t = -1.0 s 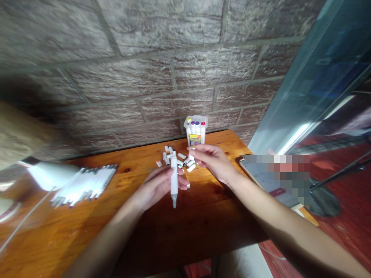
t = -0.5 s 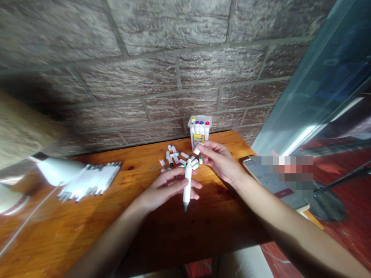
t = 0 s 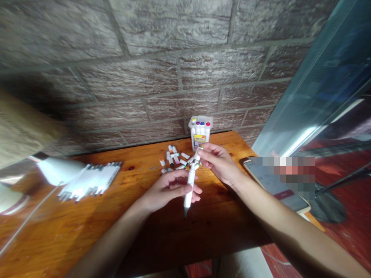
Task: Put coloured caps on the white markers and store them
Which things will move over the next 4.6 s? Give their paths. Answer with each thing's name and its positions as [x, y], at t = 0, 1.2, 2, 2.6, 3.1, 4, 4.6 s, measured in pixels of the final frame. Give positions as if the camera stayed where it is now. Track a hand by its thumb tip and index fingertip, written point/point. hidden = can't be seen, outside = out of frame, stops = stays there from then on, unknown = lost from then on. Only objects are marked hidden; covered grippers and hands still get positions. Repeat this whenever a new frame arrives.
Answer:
white marker: [190, 188] [187, 180] [182, 184] [193, 194] [193, 197] [186, 181] [157, 158]
yellow-tipped marker cap: [198, 154] [192, 160] [193, 164] [206, 187] [206, 192] [196, 167] [142, 146]
left hand: [193, 188]/[196, 182] [192, 182]/[196, 179] [187, 178]/[195, 174] [196, 194]/[201, 204] [199, 198]/[199, 211] [192, 177]/[197, 181] [153, 149]/[155, 152]
right hand: [198, 152]/[199, 154] [192, 163]/[188, 162] [189, 170]/[188, 166] [204, 142]/[181, 160] [193, 150]/[178, 178] [205, 138]/[192, 158] [188, 182]/[183, 177]

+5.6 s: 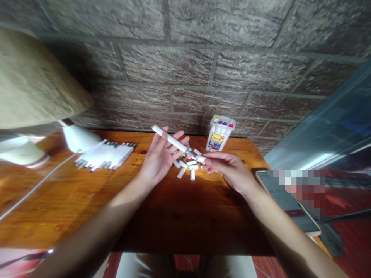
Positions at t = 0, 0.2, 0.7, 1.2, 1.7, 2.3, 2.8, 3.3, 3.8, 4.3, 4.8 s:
white marker: [172, 141] [172, 141] [177, 143] [180, 147] [181, 149] [185, 160] [200, 162] [205, 175] [204, 178] [206, 177] [200, 162]
yellow-tipped marker cap: [157, 130] [156, 129] [160, 132] [161, 137] [162, 142] [165, 156] [180, 164] [186, 174] [185, 171] [184, 168] [183, 166]
yellow-tipped marker cap: [201, 159] [200, 157] [200, 156] [201, 157] [204, 159] [209, 164] [220, 159] [225, 177] [223, 180] [224, 179] [216, 157]
left hand: [168, 133]/[170, 129] [168, 133]/[168, 130] [175, 139]/[173, 133] [180, 142]/[177, 141] [185, 147]/[184, 146] [194, 156]/[199, 160] [197, 166]/[199, 164] [202, 179]/[205, 178] [202, 181]/[207, 176] [202, 180]/[205, 175] [199, 165]/[198, 168]
right hand: [206, 162]/[203, 155] [206, 161]/[201, 155] [203, 159]/[199, 154] [205, 158]/[200, 158] [207, 158]/[202, 166] [201, 167]/[197, 160] [210, 163]/[205, 159] [225, 140]/[205, 156] [222, 143]/[202, 160] [224, 142]/[204, 158] [215, 157]/[214, 152]

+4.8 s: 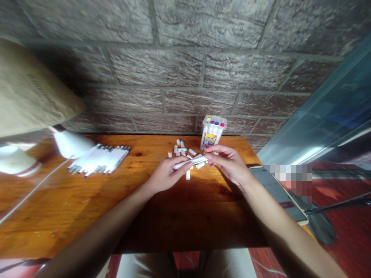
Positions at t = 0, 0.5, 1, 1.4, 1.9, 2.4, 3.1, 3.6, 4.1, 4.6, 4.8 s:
white marker: [193, 161] [205, 155] [209, 155] [208, 153] [249, 82] [226, 105] [213, 119] hidden hidden hidden hidden
yellow-tipped marker cap: [177, 166] [190, 166] [192, 170] [192, 168] [220, 104] [216, 118] hidden hidden hidden hidden hidden
yellow-tipped marker cap: [209, 156] [220, 145] [226, 141] [225, 136] [282, 54] [237, 90] [215, 111] [213, 116] hidden hidden hidden
left hand: [192, 165]/[192, 168] [195, 163]/[189, 176] [197, 164]/[200, 173] [193, 161]/[198, 171] [190, 158]/[197, 165] [187, 156]/[197, 159] [183, 154]/[194, 158] [183, 153]/[194, 157] [183, 153]/[195, 157] [186, 155]/[195, 160] [191, 163]/[194, 170]
right hand: [207, 156]/[206, 151] [212, 149]/[212, 143] [216, 146]/[212, 143] [207, 154]/[204, 145] [247, 78]/[243, 81] [224, 103]/[224, 103] [214, 114]/[214, 116] [214, 117]/[211, 120] [217, 117]/[211, 121] [219, 117]/[213, 118] [219, 117]/[213, 118]

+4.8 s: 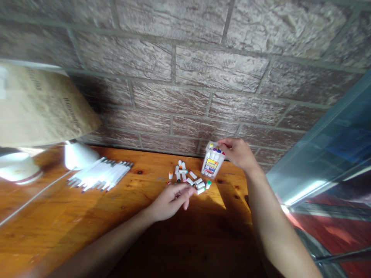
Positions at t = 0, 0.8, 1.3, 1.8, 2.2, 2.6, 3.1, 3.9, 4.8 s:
green-tipped marker cap: [209, 185] [209, 185] [209, 185] [200, 176] [194, 171] [190, 176] [190, 174] hidden hidden
white marker: hidden hidden hidden hidden hidden [118, 169] [162, 173] [172, 184] [179, 194]
orange-tipped marker cap: [170, 175] [171, 174] [179, 180] hidden hidden hidden hidden hidden hidden
left hand: [192, 189]/[194, 197] [171, 176]/[173, 172] [178, 182]/[184, 179] [172, 175]/[175, 172] [136, 168]/[132, 168] [127, 169]/[126, 169] [165, 168]/[166, 164] [173, 178]/[174, 172] [181, 187]/[180, 182]
right hand: [222, 145]/[216, 145] [210, 142]/[207, 144] [207, 154]/[205, 156] [209, 193]/[207, 190] [196, 174]/[190, 173] [193, 178]/[189, 180] [190, 176]/[190, 178] [190, 185]/[189, 191] [179, 200]/[179, 208]

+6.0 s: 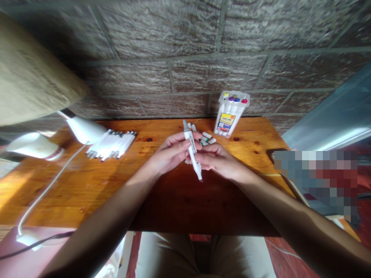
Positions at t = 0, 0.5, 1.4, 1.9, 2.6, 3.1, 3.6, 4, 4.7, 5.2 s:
white marker: [192, 151] [191, 162] [177, 136] [190, 144] [195, 161] [196, 160] [191, 165] [188, 159] [177, 139] [177, 138]
left hand: [193, 143]/[200, 136] [192, 153]/[200, 152] [175, 124]/[183, 127] [190, 133]/[200, 135] [198, 156]/[206, 159] [197, 155]/[205, 158] [187, 153]/[195, 162] [187, 149]/[195, 151] [175, 123]/[179, 126] [174, 123]/[177, 125]
right hand: [194, 158]/[196, 166] [189, 170]/[191, 173] [202, 133]/[195, 145] [191, 151]/[186, 156] [192, 173]/[199, 169] [191, 173]/[205, 166] [187, 176]/[195, 174] [186, 164]/[186, 170] [192, 144]/[189, 146] [191, 147]/[189, 146]

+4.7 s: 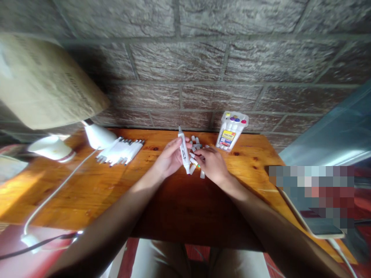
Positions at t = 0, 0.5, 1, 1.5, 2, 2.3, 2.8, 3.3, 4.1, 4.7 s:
white marker: [184, 151] [185, 150] [170, 137] [171, 139] [171, 138] [173, 138] [179, 144] [179, 145] [183, 147] [180, 144]
orange-tipped marker cap: hidden hidden [194, 159] [184, 187] stops
left hand: [183, 137]/[186, 140] [183, 137]/[185, 139] [165, 126]/[168, 128] [166, 126]/[169, 128] [166, 126]/[169, 128] [168, 126]/[172, 127] [176, 132]/[179, 132] [177, 135]/[180, 134] [179, 133]/[185, 134] [176, 130]/[182, 133]
right hand: [195, 156]/[192, 157] [195, 158]/[192, 157] [199, 163]/[194, 160] [184, 191]/[178, 188] [189, 176]/[185, 177] [193, 167]/[190, 169] [190, 140]/[188, 139] [195, 139]/[192, 136] [195, 184]/[188, 180] [196, 184]/[189, 181]

